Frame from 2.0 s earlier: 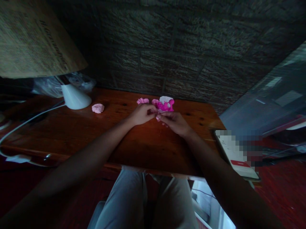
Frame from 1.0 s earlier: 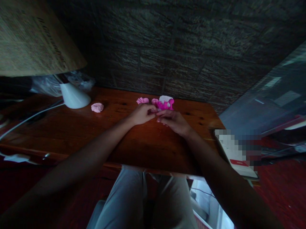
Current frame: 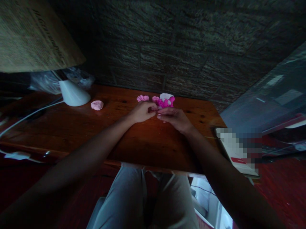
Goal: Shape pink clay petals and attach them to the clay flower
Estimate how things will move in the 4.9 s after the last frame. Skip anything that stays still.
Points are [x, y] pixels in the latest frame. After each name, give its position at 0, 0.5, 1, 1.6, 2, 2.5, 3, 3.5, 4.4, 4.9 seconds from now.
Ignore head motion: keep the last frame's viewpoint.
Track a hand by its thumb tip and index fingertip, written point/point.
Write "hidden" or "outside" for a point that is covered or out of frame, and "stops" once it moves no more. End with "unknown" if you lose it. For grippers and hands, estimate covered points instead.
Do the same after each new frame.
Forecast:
right hand: [157, 119]/[157, 115] [162, 114]/[167, 111] [160, 113]/[159, 112] [161, 112]/[166, 110] [160, 113]/[163, 111] [161, 113]/[162, 111] [161, 111]/[161, 110] [161, 114]/[161, 111] stops

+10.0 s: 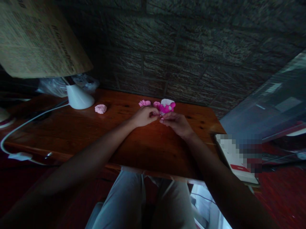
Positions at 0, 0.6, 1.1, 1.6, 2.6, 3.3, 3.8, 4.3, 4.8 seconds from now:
small light pink clay petal piece: [161, 119] [161, 119] [160, 116] [162, 114] stops
left hand: [158, 117]/[158, 118] [158, 116]/[158, 118] [159, 117]/[161, 117] [162, 115]/[164, 111] stops
right hand: [159, 122]/[163, 120] [159, 122]/[161, 120] [165, 115]/[164, 113] [163, 116]/[165, 113] stops

